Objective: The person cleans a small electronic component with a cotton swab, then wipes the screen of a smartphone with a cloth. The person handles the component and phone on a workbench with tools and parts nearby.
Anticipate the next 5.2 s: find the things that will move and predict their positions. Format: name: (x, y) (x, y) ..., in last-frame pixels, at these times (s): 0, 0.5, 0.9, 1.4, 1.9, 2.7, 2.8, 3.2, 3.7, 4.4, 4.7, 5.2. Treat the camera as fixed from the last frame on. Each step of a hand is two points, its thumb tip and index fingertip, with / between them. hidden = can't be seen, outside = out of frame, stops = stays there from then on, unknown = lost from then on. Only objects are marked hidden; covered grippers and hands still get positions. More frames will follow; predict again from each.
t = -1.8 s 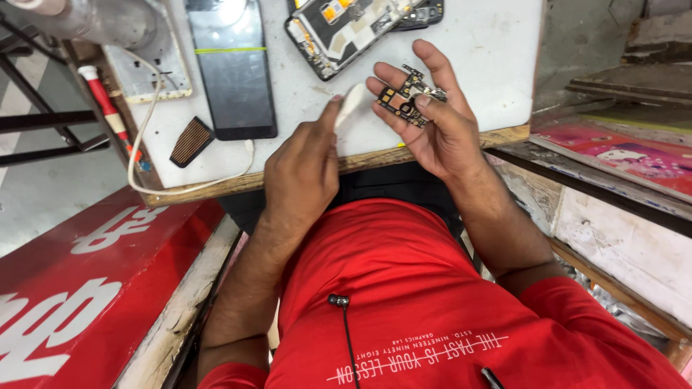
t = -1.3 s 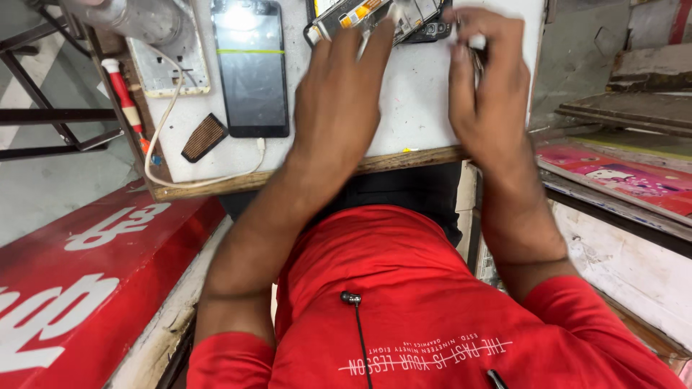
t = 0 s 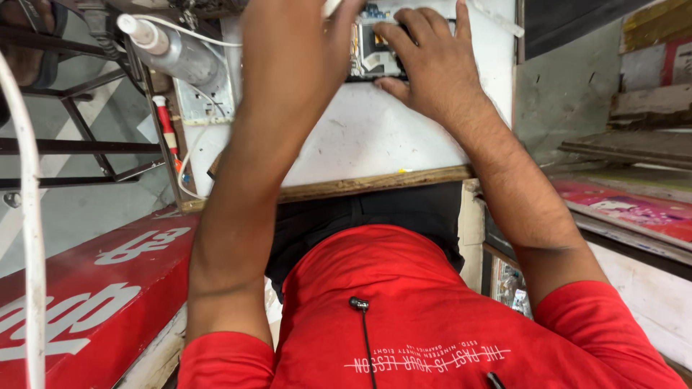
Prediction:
open phone frame with orange flex cable: (400, 49) (392, 51) (402, 71) stops
black smartphone: hidden (276, 93) (276, 103) (376, 144) (364, 145) (390, 142) (392, 142) (377, 132) (382, 142) (363, 166) (356, 178) (386, 165)
yellow-green rubber band: hidden (287, 85) (287, 93) (378, 143) (379, 139) (386, 124) (387, 121) (391, 113) (380, 137) (365, 157) (357, 171) (383, 167)
white charging cable: (182, 173) (182, 173) (182, 173) (209, 153) (202, 166) (193, 170) (211, 163) (226, 174) stops
right hand: (381, 85)/(381, 27) (386, 78)/(380, 47) unknown

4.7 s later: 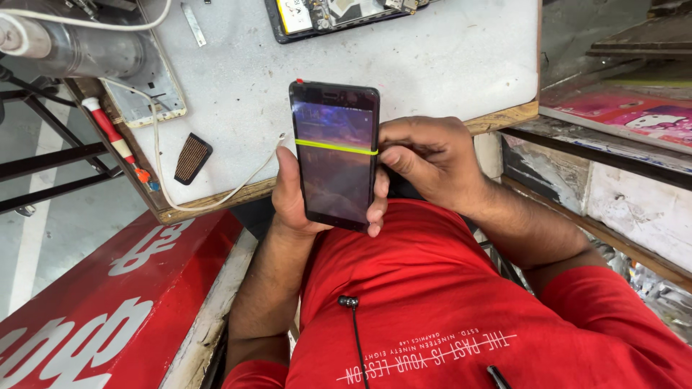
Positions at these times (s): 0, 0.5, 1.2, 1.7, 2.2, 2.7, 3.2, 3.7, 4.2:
black smartphone: (336, 156) (369, 136) (386, 131) (385, 132) (354, 158) (375, 180) (367, 184) (329, 128) (387, 105)
yellow-green rubber band: (336, 147) (366, 139) (375, 151) (394, 123) (368, 141) (374, 147) (374, 144) hidden hidden
left hand: (275, 148)/(370, 145) (341, 180)/(367, 115) (379, 180)/(375, 115) (410, 177)/(383, 112) (303, 170)/(379, 150) (336, 167)/(399, 181) (324, 172)/(389, 188) (280, 122)/(356, 113) (338, 128)/(370, 139)
right hand: (389, 155)/(375, 141) (382, 148)/(392, 131) (392, 152)/(403, 144) (446, 120)/(453, 131) (438, 122)/(443, 131) (391, 104)/(407, 104) (391, 97)/(410, 92) (412, 10)/outside (430, 58)/(400, 60)

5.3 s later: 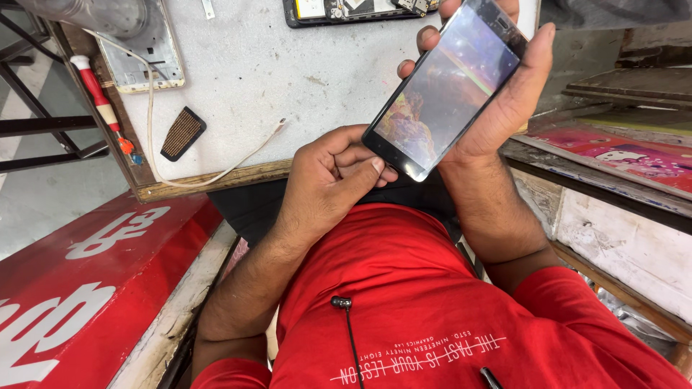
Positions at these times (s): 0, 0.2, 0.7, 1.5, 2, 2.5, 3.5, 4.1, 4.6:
black smartphone: (446, 88) (447, 90) (452, 91) (423, 99) (377, 106) (381, 112) (378, 115) (370, 111) (373, 105)
left hand: (375, 161)/(382, 129) (376, 161)/(385, 136) (380, 164)/(387, 143) (362, 154)/(366, 121) (377, 119)/(365, 81) (370, 148)/(362, 104) (359, 155)/(353, 128) (362, 151)/(347, 127) (363, 147)/(358, 125)
right hand: (553, 38)/(483, 13) (554, 41)/(483, 19) (558, 46)/(498, 14) (508, 77)/(490, 29) (368, 140)/(413, 112) (350, 132)/(392, 108) (355, 139)/(393, 120) (358, 132)/(397, 118) (359, 125)/(400, 110)

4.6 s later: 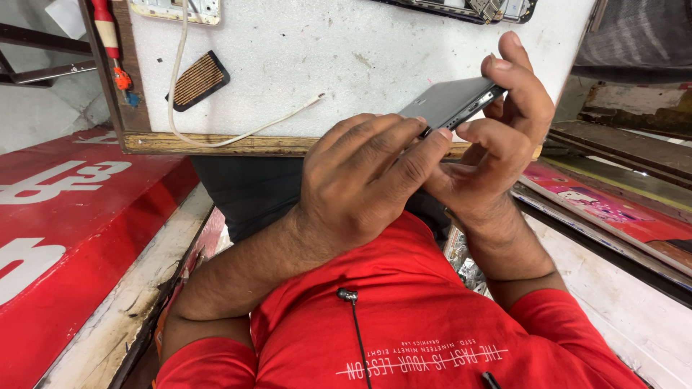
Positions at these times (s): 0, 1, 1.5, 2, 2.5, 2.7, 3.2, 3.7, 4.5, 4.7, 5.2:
white charging cable: (171, 121) (171, 121) (171, 121) (171, 121) (171, 121) (171, 121) (133, 98) (207, 99) stops
shiny tapered pry piece: (198, 81) (198, 81) (198, 81) (198, 81) (198, 81) (198, 81) (210, 72) (282, 99) (413, 147) (402, 138) (404, 139)
left hand: (432, 147)/(443, 124) (421, 179)/(435, 144) (406, 175)/(416, 136) (415, 178)/(424, 140) (387, 162)/(391, 132) (195, 110)/(190, 86) (221, 94)/(183, 54) (285, 119)/(281, 133) (402, 153)/(396, 142) (391, 141)/(386, 140) (394, 144)/(388, 143)
right hand: (414, 124)/(469, 118) (400, 129)/(461, 125) (411, 132)/(471, 130) (418, 136)/(477, 132) (428, 143)/(487, 133) (426, 140)/(483, 132) (444, 150)/(490, 139) (478, 138)/(488, 131) (482, 144)/(485, 129) stops

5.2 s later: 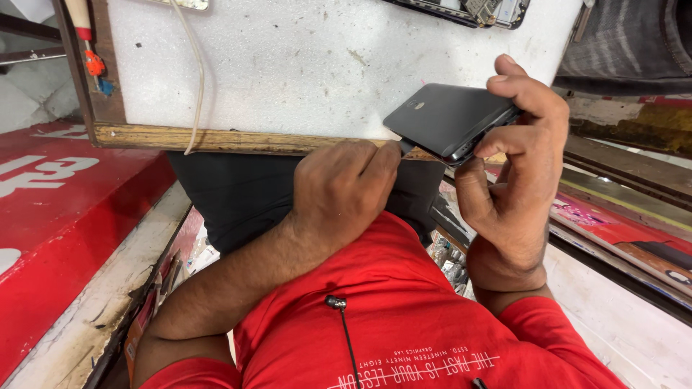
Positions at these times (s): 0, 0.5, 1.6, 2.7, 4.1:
black smartphone: (451, 121) (465, 115) (396, 117) (384, 116) (508, 122)
shiny tapered pry piece: (403, 148) hidden (362, 67) (390, 39) outside
left hand: (394, 152)/(388, 151) (432, 159)/(429, 142) (351, 54)/(347, 47) (374, 25)/(355, 3) (463, 208)/(479, 178)
right hand: (482, 152)/(483, 145) (400, 150)/(529, 102) (427, 166)/(452, 91) (423, 152)/(459, 108) (615, 76)/(569, 40)

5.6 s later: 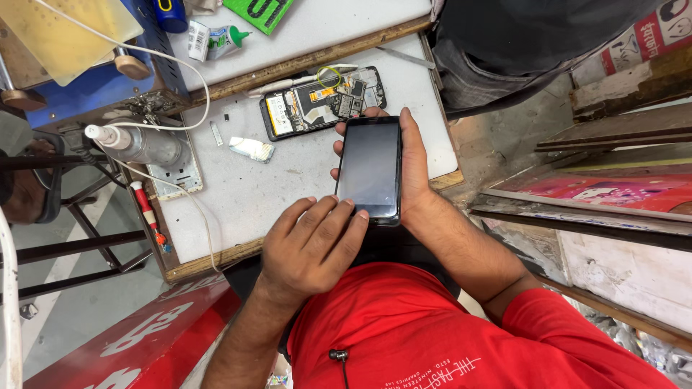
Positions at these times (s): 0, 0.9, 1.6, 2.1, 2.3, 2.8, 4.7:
black smartphone: (370, 170) (377, 194) (384, 193) (380, 193) (378, 195) (414, 185) (407, 185)
left hand: (358, 219)/(363, 211) (338, 163)/(335, 150) (341, 164)/(337, 146) (356, 199)/(360, 174) (355, 190)/(355, 169) (224, 193)/(211, 178) unknown
right hand: (408, 108)/(367, 115) (394, 115)/(357, 132) (398, 111)/(364, 132) (407, 106)/(364, 130) (406, 111)/(368, 139) (435, 118)/(405, 130) (420, 117)/(390, 131)

